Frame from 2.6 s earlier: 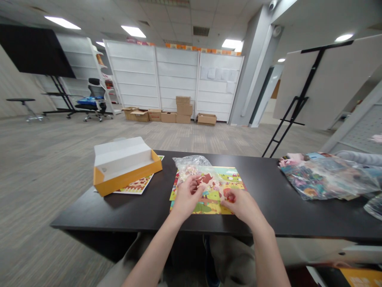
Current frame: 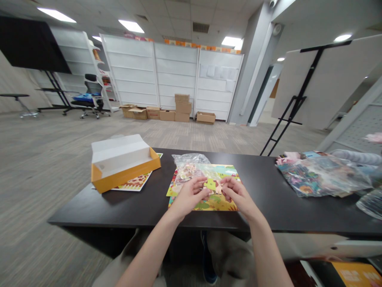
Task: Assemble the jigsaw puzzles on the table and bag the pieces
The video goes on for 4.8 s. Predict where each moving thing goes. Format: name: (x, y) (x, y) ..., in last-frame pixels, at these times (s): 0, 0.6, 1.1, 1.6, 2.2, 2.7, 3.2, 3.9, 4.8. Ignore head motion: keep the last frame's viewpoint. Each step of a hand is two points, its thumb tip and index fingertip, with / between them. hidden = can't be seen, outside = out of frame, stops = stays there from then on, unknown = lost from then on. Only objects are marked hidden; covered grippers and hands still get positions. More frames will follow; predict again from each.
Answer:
clear plastic bag of puzzle pieces: (192, 167) (192, 167) (189, 168) (190, 167) (190, 169) (190, 170) (188, 167) (183, 169) (183, 169)
cow-pattern puzzle pieces: (213, 185) (215, 185) (202, 185) (195, 178) hidden hidden hidden hidden hidden
green puzzle pieces: hidden hidden hidden (224, 172) (224, 172) (229, 175) (232, 175) stops
left hand: (214, 190)/(209, 181) (209, 193)/(207, 179) (190, 177)/(191, 178) (191, 182)/(191, 170) (193, 191)/(192, 180) (192, 191)/(194, 182) (188, 188)/(188, 178) (206, 195)/(211, 187) (213, 202)/(214, 196)
right hand: (221, 187)/(222, 186) (222, 184)/(226, 182) (209, 181)/(212, 182) (198, 179)/(197, 178) (235, 179)/(237, 183) (235, 177)/(237, 180) (240, 176)/(240, 173) (231, 179)/(231, 179) (229, 177)/(230, 176)

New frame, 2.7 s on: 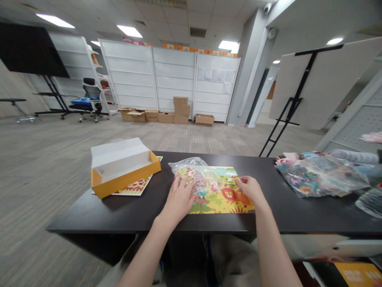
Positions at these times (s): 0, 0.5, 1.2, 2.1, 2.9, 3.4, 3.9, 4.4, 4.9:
clear plastic bag of puzzle pieces: (190, 173) (188, 170) (183, 172) (183, 172) (183, 172) (183, 172) (183, 172) (187, 170) (183, 169)
green puzzle pieces: (230, 178) (233, 178) (234, 180) (237, 179) (212, 189) (211, 185) (227, 183) (212, 185) hidden
left hand: (193, 194)/(195, 185) (189, 191)/(189, 181) (207, 198)/(212, 189) (214, 205)/(215, 198) (213, 199)/(211, 185) (207, 189)/(205, 177) (203, 193)/(203, 181) (189, 184)/(193, 176) (189, 187)/(192, 173)
right hand: (236, 179)/(238, 182) (241, 178)/(240, 175) (232, 181)/(232, 181) (229, 179)/(230, 178) (216, 186)/(216, 186) (215, 184)/(215, 180) (219, 183)/(222, 181) (212, 182)/(214, 184) (190, 180)/(186, 171)

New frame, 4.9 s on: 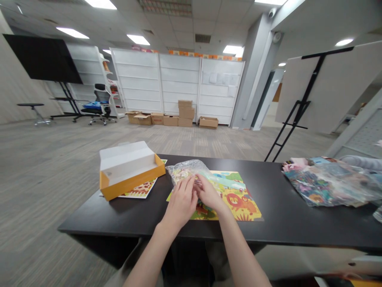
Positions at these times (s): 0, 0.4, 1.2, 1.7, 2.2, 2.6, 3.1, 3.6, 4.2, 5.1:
light blue puzzle pieces: (223, 180) (223, 180) (227, 182) (230, 185) (220, 193) (216, 191) (215, 195) (227, 196) (223, 197) (199, 186)
left hand: (193, 191)/(197, 178) (195, 200)/(199, 194) (194, 200)/(197, 195) (194, 200)/(197, 195) (210, 194)/(208, 185) (213, 194)/(210, 185) (211, 202)/(208, 187) (218, 203)/(215, 187) (216, 202)/(213, 186) (194, 193)/(196, 177)
right hand: (194, 185)/(191, 175) (233, 180)/(231, 181) (231, 187)/(231, 182) (233, 180)/(232, 183) (225, 188)/(225, 189) (237, 198)/(239, 193) (240, 200)/(242, 198) (222, 190)/(225, 188) (221, 190)/(222, 188) (202, 182)/(199, 173)

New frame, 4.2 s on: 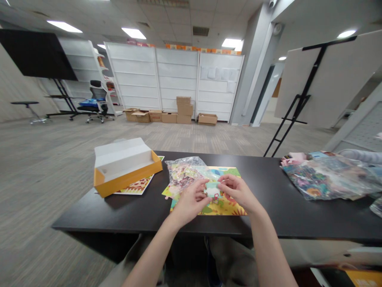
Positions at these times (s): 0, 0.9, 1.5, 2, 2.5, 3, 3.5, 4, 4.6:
farm jigsaw puzzle with red barn: (193, 187) (193, 187) (193, 187) (202, 189) (204, 190) (205, 187) (207, 188) (227, 190) (227, 189)
light blue puzzle pieces: (213, 190) (197, 179) hidden hidden hidden hidden hidden hidden hidden
left hand: (212, 197)/(210, 182) (191, 189)/(193, 173) (191, 194)/(189, 187) (198, 198)/(193, 188) (192, 192)/(190, 182) (176, 184)/(171, 179) (176, 184)/(169, 181) (178, 182)/(173, 180) (219, 214)/(219, 199)
right hand: (218, 185)/(219, 183) (199, 177)/(197, 168) (214, 196)/(218, 192) (220, 199)/(222, 192) (226, 197)/(227, 192) (228, 194)/(231, 193) (229, 194)/(233, 194) (249, 195)/(254, 196) (248, 194)/(253, 194)

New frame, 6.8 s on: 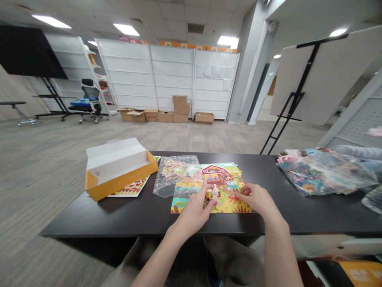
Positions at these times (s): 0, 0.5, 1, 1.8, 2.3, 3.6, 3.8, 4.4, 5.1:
farmer and sheep puzzle pieces: (224, 190) (224, 189) (222, 186) (210, 190) (202, 183) (205, 183) (205, 184) (204, 185) (195, 184)
left hand: (213, 200)/(214, 189) (212, 198)/(214, 188) (210, 198)/(212, 188) (213, 195)/(211, 185) (208, 188)/(203, 178) (213, 187)/(205, 179) (212, 187)/(205, 178) (212, 189)/(204, 178) (205, 183)/(199, 175)
right hand: (236, 193)/(242, 195) (232, 195)/(240, 192) (240, 184)/(241, 184) (237, 185)/(237, 183) (221, 187)/(222, 188) (228, 200)/(234, 197) (226, 198)/(230, 192) (234, 182)/(233, 183) (218, 197)/(223, 197)

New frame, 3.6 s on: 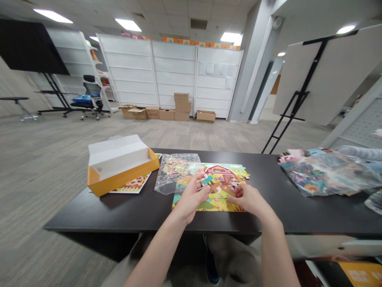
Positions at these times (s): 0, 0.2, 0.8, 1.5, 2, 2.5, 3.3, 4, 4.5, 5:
farmer and sheep puzzle pieces: (207, 181) (207, 182) (205, 183) (196, 182) (195, 183) (195, 182) (199, 182) (207, 181) (202, 186) hidden
left hand: (214, 185)/(207, 177) (214, 185)/(207, 177) (213, 187)/(205, 176) (206, 181)/(200, 173) (207, 180)/(201, 175) (205, 180)/(199, 175) (210, 184)/(204, 176) (212, 188)/(207, 171) (174, 188)/(182, 177) (179, 186)/(185, 168)
right hand: (229, 198)/(235, 196) (227, 196)/(232, 191) (236, 180)/(234, 182) (219, 196)/(224, 196) (215, 199)/(220, 201) (215, 200)/(221, 199) (228, 178)/(233, 180) (212, 185)/(211, 176) (207, 185)/(208, 186) (181, 172)/(182, 171)

